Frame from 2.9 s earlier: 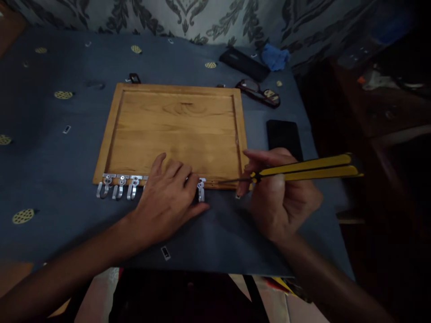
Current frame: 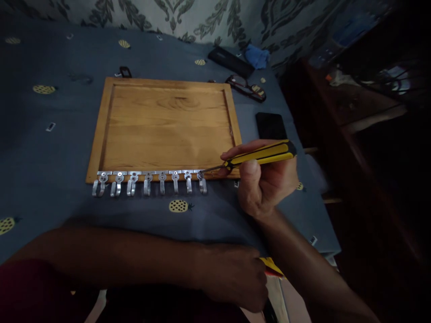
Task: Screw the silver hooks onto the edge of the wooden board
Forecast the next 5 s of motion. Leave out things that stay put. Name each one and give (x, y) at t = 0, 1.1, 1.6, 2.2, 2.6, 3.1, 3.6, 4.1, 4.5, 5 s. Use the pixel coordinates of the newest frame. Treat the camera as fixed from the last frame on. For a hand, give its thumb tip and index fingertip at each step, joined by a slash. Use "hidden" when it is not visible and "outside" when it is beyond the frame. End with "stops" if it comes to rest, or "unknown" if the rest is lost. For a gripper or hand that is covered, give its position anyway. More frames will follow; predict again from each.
yellow and black screwdriver: (255, 157) (241, 136) hidden hidden hidden (283, 162) (288, 160) (330, 182) (307, 164) (322, 168)
right hand: (240, 160)/(240, 150) (242, 141)/(247, 123) (208, 189)/(205, 148) (201, 195)/(193, 153) (210, 195)/(202, 144) (211, 192)/(204, 144) (211, 193)/(204, 143) (215, 190)/(212, 166) (214, 190)/(205, 151) (215, 190)/(208, 158)

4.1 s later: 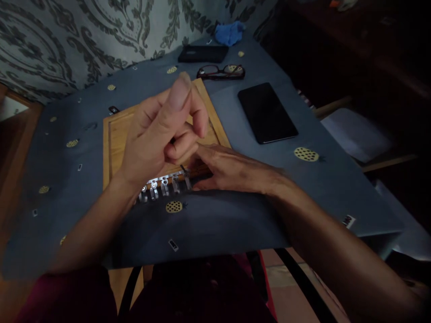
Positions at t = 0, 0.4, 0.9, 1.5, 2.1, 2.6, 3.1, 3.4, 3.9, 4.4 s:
yellow and black screwdriver: (182, 168) (178, 157) (175, 159) (173, 139) (143, 149) (159, 152) (168, 156) (172, 143) (187, 143) (140, 147)
right hand: (193, 187)/(184, 167) (193, 187)/(174, 155) (195, 187)/(179, 160) (194, 185)/(185, 166) (196, 186)/(173, 148) (196, 185)/(172, 154) (196, 184)/(174, 153) (196, 184)/(176, 158) (197, 182)/(178, 158) (199, 184)/(176, 150)

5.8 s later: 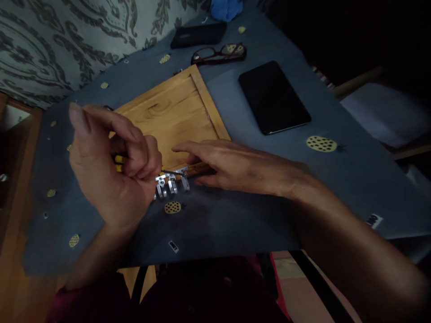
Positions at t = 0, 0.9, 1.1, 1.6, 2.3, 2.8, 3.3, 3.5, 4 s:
yellow and black screwdriver: (129, 165) (167, 174) (162, 172) (149, 167) (140, 156) (144, 170) (142, 153) (154, 162) (162, 159)
left hand: (73, 101)/(134, 135) (139, 130)/(144, 139) (128, 148)/(141, 151) (117, 94)/(154, 113) (141, 99)/(166, 129) (97, 92)/(135, 115) (132, 72)/(168, 122) (116, 86)/(161, 118) (147, 100)/(182, 123)
right hand: (199, 179)/(171, 151) (200, 179)/(172, 154) (198, 179)/(172, 153) (199, 179)/(173, 156) (199, 179)/(172, 155) (197, 178)/(173, 155) (200, 178)/(174, 159) (199, 179)/(174, 159) (198, 179)/(176, 164)

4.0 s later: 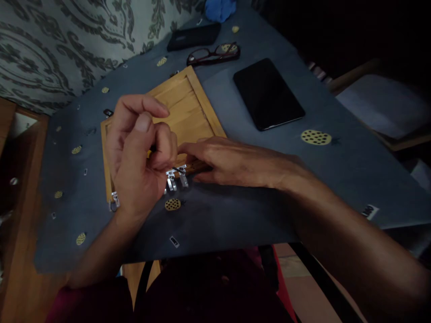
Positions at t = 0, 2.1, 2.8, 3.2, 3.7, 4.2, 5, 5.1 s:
yellow and black screwdriver: (154, 154) (120, 165) (135, 161) (139, 161) (139, 154) (142, 150) (146, 144) (143, 144)

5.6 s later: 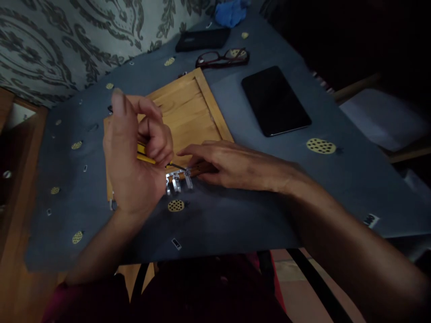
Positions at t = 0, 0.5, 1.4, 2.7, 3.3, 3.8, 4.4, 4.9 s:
yellow and black screwdriver: (148, 155) (152, 143) (144, 155) (174, 172) (174, 173) (137, 155) (143, 158) (166, 170)
left hand: (85, 54)/(160, 120) (133, 42)/(170, 129) (124, 70)/(156, 142) unknown
right hand: (200, 175)/(177, 156) (198, 176)/(176, 159) (192, 187)/(168, 160) (192, 187)/(179, 166) (193, 186)/(186, 172) (192, 188)/(166, 151) (191, 188)/(166, 152) (192, 189)/(169, 156)

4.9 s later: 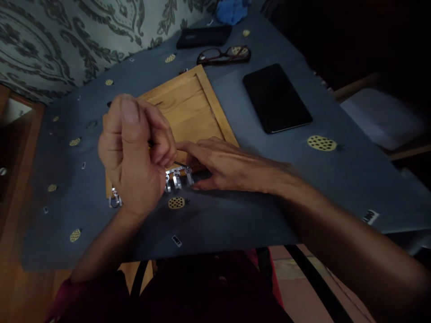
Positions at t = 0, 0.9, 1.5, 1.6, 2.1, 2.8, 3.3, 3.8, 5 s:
yellow and black screwdriver: (172, 161) (159, 151) (152, 146) (152, 149) (159, 150) (159, 138) (144, 153) (151, 150) hidden
right hand: (193, 185)/(170, 152) (193, 183)/(182, 167) (193, 184)/(169, 155) (192, 184)/(170, 157) (192, 185)/(178, 163) (192, 184)/(180, 165) (193, 186)/(169, 151) (193, 185)/(169, 154) (195, 181)/(177, 161)

